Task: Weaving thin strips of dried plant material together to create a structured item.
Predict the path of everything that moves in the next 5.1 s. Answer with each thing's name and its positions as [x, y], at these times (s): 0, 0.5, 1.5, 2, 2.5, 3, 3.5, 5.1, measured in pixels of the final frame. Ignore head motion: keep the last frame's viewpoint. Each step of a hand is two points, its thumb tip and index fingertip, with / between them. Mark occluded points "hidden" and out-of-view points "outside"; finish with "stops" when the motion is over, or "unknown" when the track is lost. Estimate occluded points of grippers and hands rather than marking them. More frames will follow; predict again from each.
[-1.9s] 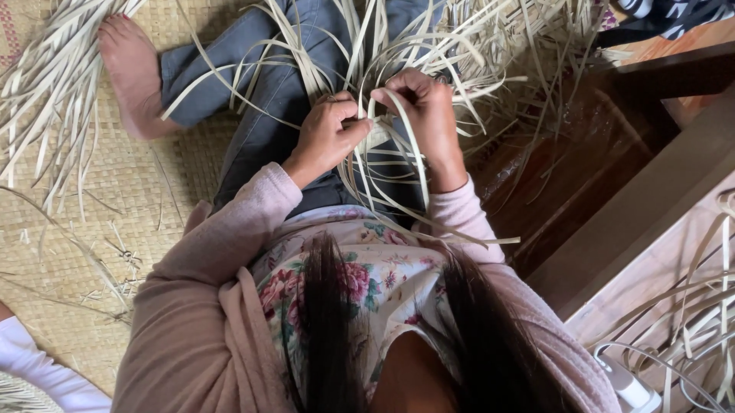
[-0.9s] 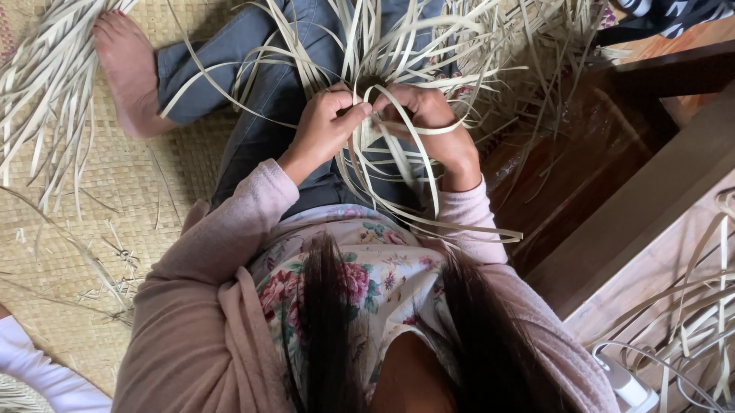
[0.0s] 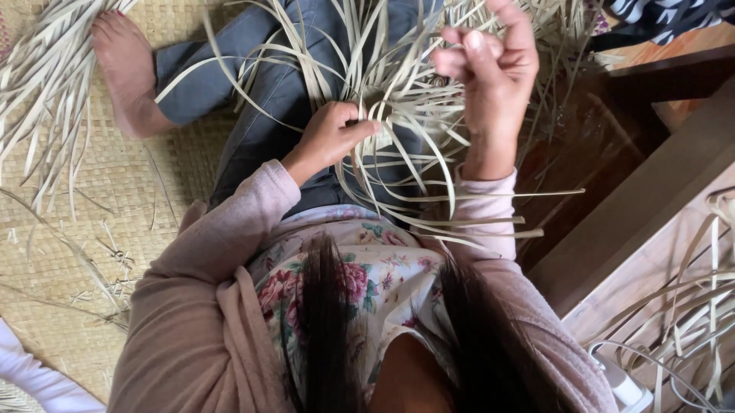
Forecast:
partly woven straw basket with loose strips: [372, 117] [373, 114] [378, 110] [374, 96] [391, 63] [376, 93] [387, 68] [382, 57]
left hand: [381, 129]/[372, 137] [392, 116]/[374, 99] [362, 96]/[369, 105] [372, 94]/[370, 90] [367, 72]/[364, 58] [333, 157]/[329, 135] [309, 194]/[316, 185] [294, 192]/[280, 162]
right hand: [470, 35]/outside [372, 162]/[353, 156] [367, 158]/[385, 171] [393, 120]/[389, 119] [469, 98]/[381, 65] [413, 71]/[410, 66] [422, 63]/[424, 53] [418, 49]/[416, 40]

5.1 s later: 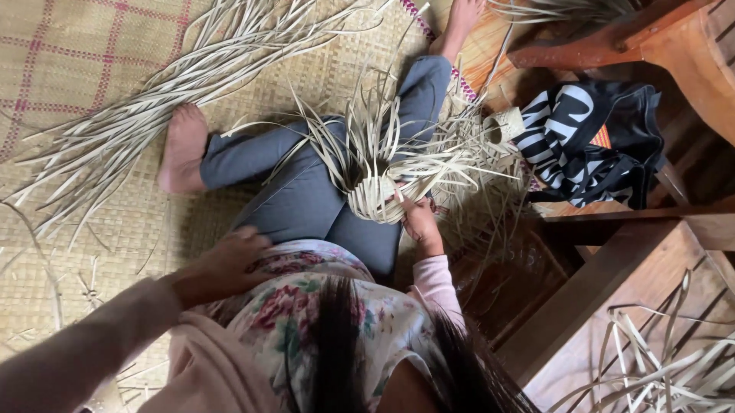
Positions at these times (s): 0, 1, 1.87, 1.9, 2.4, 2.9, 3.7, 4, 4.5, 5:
partly woven straw basket with loose strips: [373, 190] [364, 198] [376, 212] [378, 211] [373, 202] [375, 200] [371, 201] [375, 197] [367, 198] [350, 211]
left hand: [280, 275]/[273, 248] [342, 282]/[351, 273] [384, 299]/[377, 288] [383, 275]/[376, 269] [380, 197]/[369, 202] [383, 197]/[368, 202] [383, 200]/[369, 202] [379, 192]/[361, 181] [361, 196]/[366, 193] [325, 200]/[323, 187]
right hand: [399, 191]/[398, 185] [390, 194]/[384, 197] [397, 216]/[397, 209] [397, 214]/[397, 209] [405, 224]/[414, 221] [389, 221]/[393, 208] [378, 244]/[353, 244] [372, 220]/[387, 220] [367, 216]/[377, 217] [369, 209]/[362, 211]

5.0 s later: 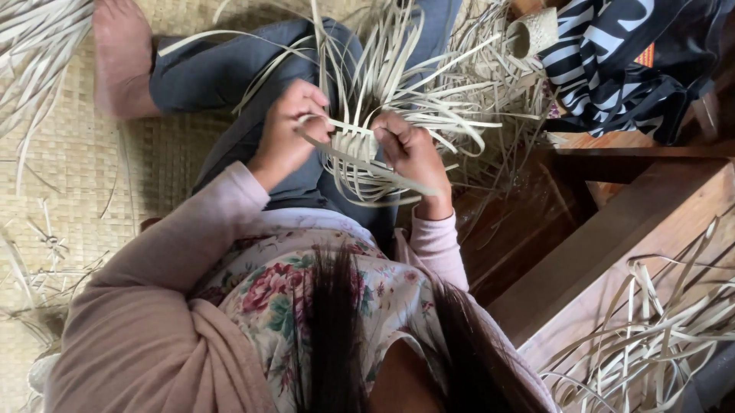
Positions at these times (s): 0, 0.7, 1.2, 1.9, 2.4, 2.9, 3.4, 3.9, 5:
partly woven straw basket with loose strips: [356, 134] [366, 138] [368, 136] [369, 132] [366, 137] [367, 140] [362, 143] [373, 136] [361, 139]
left hand: [326, 119]/[323, 101] [356, 149]/[367, 143] [367, 121]/[361, 125] [356, 115]/[371, 102] [205, 37]/[219, 26] [361, 124]/[349, 120] [346, 143]/[345, 144] [363, 133]/[362, 133] [350, 140]/[349, 146]
right hand: [379, 132]/[371, 134] [376, 126]/[376, 131] [381, 128]/[378, 133] [392, 130]/[391, 133] [390, 135]/[388, 139] [389, 138]/[380, 139] [383, 159]/[380, 129] [378, 158]/[387, 158] [363, 147]/[361, 145]

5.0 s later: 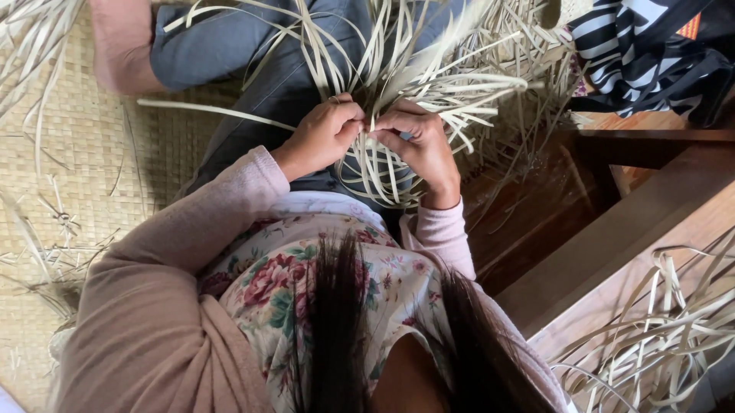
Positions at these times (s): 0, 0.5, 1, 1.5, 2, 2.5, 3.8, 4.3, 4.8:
left hand: [359, 124]/[357, 131] [361, 126]/[363, 126] [367, 129]/[363, 133] [365, 126]/[363, 138] [365, 125]/[357, 129] [369, 132]/[360, 136] [379, 136]/[375, 141] [370, 140]/[373, 143] [386, 143]/[375, 144]
right hand: [371, 135]/[369, 132] [380, 144]/[380, 126] [374, 109]/[375, 114] [380, 124]/[383, 129] [395, 145]/[397, 127] [382, 122]/[382, 126] [403, 117]/[399, 117] [445, 97]/[454, 76] [386, 129]/[386, 118]

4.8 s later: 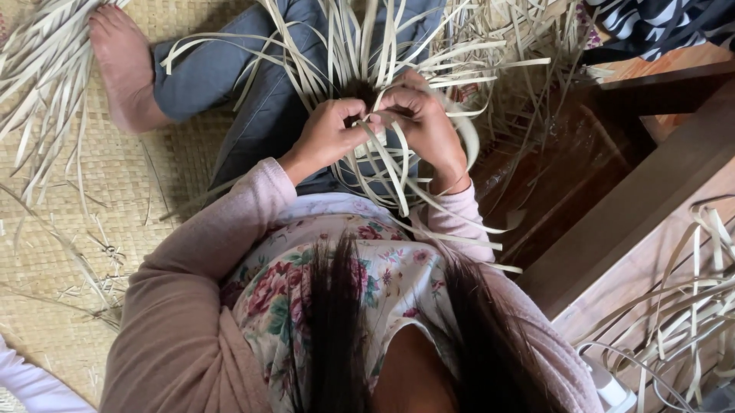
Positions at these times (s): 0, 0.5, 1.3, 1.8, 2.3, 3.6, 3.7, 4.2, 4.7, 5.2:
partly woven straw basket with loose strips: [363, 116] [365, 115] [368, 120] [369, 115] [389, 88] [381, 89] [382, 90] [385, 94] [379, 93] [375, 97]
left hand: [379, 132]/[369, 135] [378, 130]/[365, 137] [376, 133]/[362, 145] [380, 114]/[366, 133] [401, 92]/[387, 88] [383, 87]/[363, 96] [387, 89]/[370, 98] [380, 114]/[387, 60] [330, 63]/[326, 61] [356, 105]/[344, 67]
right hand: [376, 118]/[372, 107] [384, 121]/[375, 106] [383, 151]/[374, 142] [602, 104]/[559, 95] [398, 125]/[421, 109] [400, 112]/[402, 110] [396, 113]/[393, 113] [369, 125]/[367, 122] [357, 154]/[351, 146] [350, 153]/[346, 147]

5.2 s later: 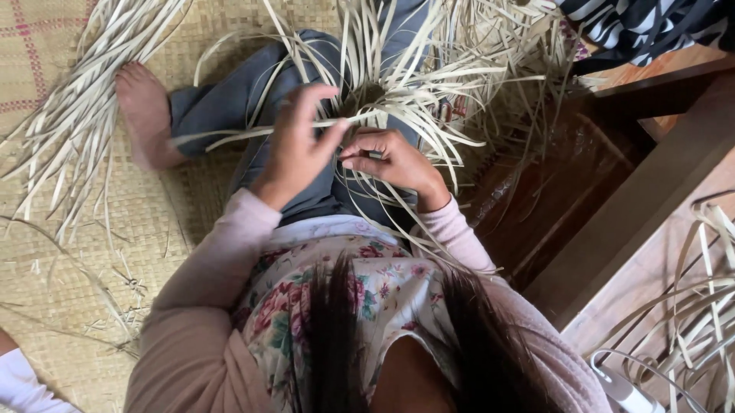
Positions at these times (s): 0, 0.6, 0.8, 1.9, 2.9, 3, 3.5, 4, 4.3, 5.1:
partly woven straw basket with loose strips: [365, 115] [361, 116] [362, 115] [363, 124] [358, 127] stops
left hand: [348, 124]/[334, 90] [342, 120]/[338, 120] [341, 123]/[344, 115] [346, 131]/[345, 127] [350, 138]/[352, 139] [347, 138]/[352, 138] [350, 140]/[351, 140] [350, 131]/[350, 136] [358, 136]/[349, 139] [354, 131]/[349, 144]
right hand: [346, 168]/[342, 163] [379, 184]/[378, 182] [386, 168]/[386, 172] [372, 163]/[385, 163] [354, 128]/[356, 131] [355, 133]/[358, 140] [358, 158]/[351, 153] [365, 152]/[358, 149] [373, 124]/[358, 122] [362, 146]/[358, 144]

